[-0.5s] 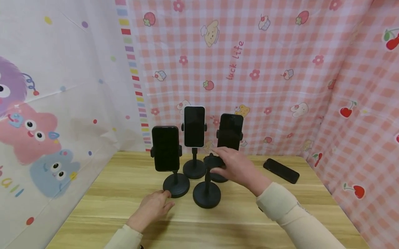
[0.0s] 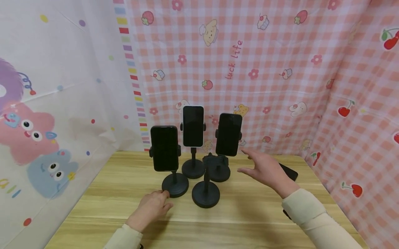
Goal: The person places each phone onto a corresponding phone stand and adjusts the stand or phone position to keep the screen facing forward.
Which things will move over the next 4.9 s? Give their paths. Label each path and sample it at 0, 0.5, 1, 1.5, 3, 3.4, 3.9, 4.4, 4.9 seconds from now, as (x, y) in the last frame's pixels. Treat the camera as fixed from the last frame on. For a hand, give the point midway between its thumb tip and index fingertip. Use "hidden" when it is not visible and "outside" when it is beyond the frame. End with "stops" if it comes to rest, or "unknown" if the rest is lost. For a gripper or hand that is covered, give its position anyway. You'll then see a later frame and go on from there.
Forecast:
black smartphone: (284, 170) (284, 170) (279, 169) (279, 169) (277, 174) (277, 179) (278, 185) (274, 185) (270, 185)
left hand: (171, 198) (170, 200) (168, 200) (168, 201) (173, 203) (176, 203) (179, 199) (182, 198) (185, 196)
right hand: (236, 158) (254, 163) (271, 169) (283, 171) (277, 180) (277, 183) (276, 188) (272, 190) (268, 192)

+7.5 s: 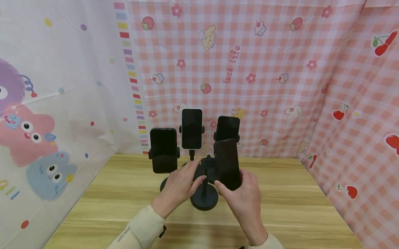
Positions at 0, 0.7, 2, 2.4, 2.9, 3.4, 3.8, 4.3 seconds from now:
black smartphone: (228, 165) (213, 167) (214, 162) (214, 161) (214, 161) (211, 161) (208, 160) hidden
left hand: (203, 166) (204, 163) (204, 167) (206, 168) (206, 163) (202, 157) (198, 153) unknown
right hand: (223, 174) (211, 175) (211, 170) (211, 169) (211, 168) (218, 158) (214, 158) unknown

